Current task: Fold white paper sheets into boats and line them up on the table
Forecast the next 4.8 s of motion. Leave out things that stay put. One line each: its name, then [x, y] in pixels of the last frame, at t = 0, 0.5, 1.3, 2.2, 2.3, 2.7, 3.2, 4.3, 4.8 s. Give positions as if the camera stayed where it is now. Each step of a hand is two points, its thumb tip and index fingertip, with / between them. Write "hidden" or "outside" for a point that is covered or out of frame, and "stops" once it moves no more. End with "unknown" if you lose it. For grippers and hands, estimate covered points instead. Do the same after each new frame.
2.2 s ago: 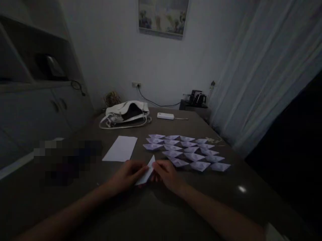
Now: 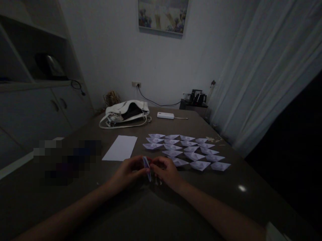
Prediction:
left hand: [151, 170]/[152, 163] [149, 168]/[148, 164] [152, 177]/[148, 169] [143, 165]/[148, 161] [143, 165]/[148, 161] [143, 166]/[148, 165] [141, 164]/[146, 162] [144, 163]/[145, 163] [144, 163]/[145, 165]
right hand: [149, 165]/[149, 165] [148, 167]/[147, 163] [147, 170]/[151, 172] [154, 159]/[152, 166] [154, 159]/[152, 165] [154, 164]/[147, 169] [155, 164]/[146, 170] [155, 162]/[147, 164] [155, 163]/[148, 166]

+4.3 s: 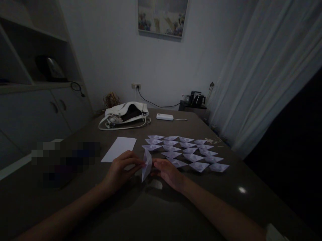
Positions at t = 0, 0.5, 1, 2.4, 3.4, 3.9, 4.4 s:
white paper boat: [147, 165] [147, 165] [148, 156] [152, 153] [145, 155] stops
left hand: [143, 165]/[144, 165] [143, 165]/[144, 167] [143, 162]/[142, 163] [146, 157]/[148, 155] [166, 160]/[166, 161] stops
right hand: [154, 163]/[146, 166] [154, 164]/[147, 167] [153, 164]/[147, 163] [146, 181]/[140, 184] [145, 185]/[139, 186] stops

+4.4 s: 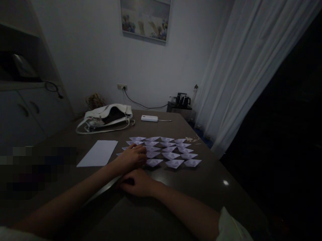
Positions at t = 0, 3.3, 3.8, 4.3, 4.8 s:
white paper sheet: [99, 153] hidden hidden [88, 144] [124, 154]

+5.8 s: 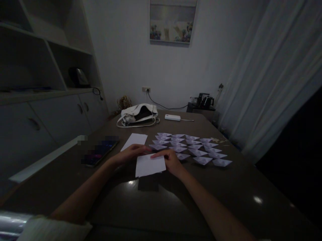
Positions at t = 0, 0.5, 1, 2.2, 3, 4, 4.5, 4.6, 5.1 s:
white paper sheet: [150, 165] [148, 160] [149, 160] [148, 161] [148, 163] [148, 169] [143, 160] [144, 163] [142, 167]
left hand: [147, 149]/[152, 152] [148, 155]/[150, 153] [149, 154]/[149, 155] [149, 157]/[149, 157] [152, 156]/[149, 159] [153, 158]/[152, 161] [148, 152]/[145, 155] [149, 152]/[145, 156] [151, 155]/[151, 157]
right hand: [157, 159]/[151, 156] [162, 151]/[153, 149] [156, 154]/[154, 152] [157, 153]/[154, 155] [156, 154]/[153, 156] [154, 157]/[153, 159] [164, 147]/[163, 150] [162, 148]/[161, 150] [155, 155]/[154, 159]

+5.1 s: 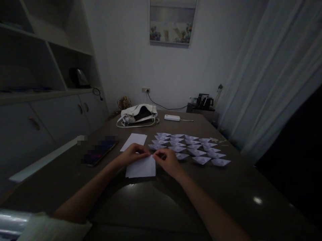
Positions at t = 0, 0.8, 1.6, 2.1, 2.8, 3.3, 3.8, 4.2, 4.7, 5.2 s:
white paper sheet: [141, 167] [150, 160] [147, 156] [151, 153] [154, 162] [154, 162] [155, 162] [155, 162] [154, 160] [152, 158]
left hand: [151, 155]/[150, 156] [149, 151]/[146, 155] [148, 146]/[142, 151] [150, 151]/[147, 154] [151, 152]/[152, 149] [151, 152]/[154, 147] [151, 152]/[154, 149] [151, 150]/[154, 146] [150, 149]/[151, 148] [149, 146]/[150, 145]
right hand: [154, 155]/[153, 158] [160, 148]/[160, 151] [157, 149]/[156, 149] [161, 148]/[160, 146] [159, 149]/[160, 152] [159, 148]/[160, 153] [160, 148]/[160, 154] [159, 148]/[160, 153] [160, 147]/[159, 150] [159, 147]/[161, 143]

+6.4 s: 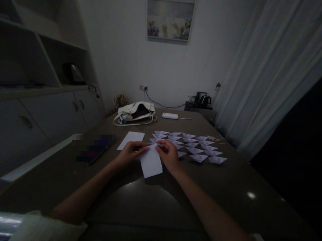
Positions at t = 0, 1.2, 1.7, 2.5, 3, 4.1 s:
white paper sheet: [151, 161] [153, 156] [155, 155] [155, 154] [156, 152] [159, 150]
left hand: [150, 150]/[152, 146] [148, 143]/[147, 153] [150, 148]/[148, 159] [152, 150]/[149, 159] [154, 152]/[153, 163] [154, 159]/[153, 169]
right hand: [156, 147]/[157, 143] [160, 144]/[160, 139] [162, 143]/[163, 138] [162, 143]/[162, 139] [165, 142]/[166, 138] [169, 139]/[170, 136]

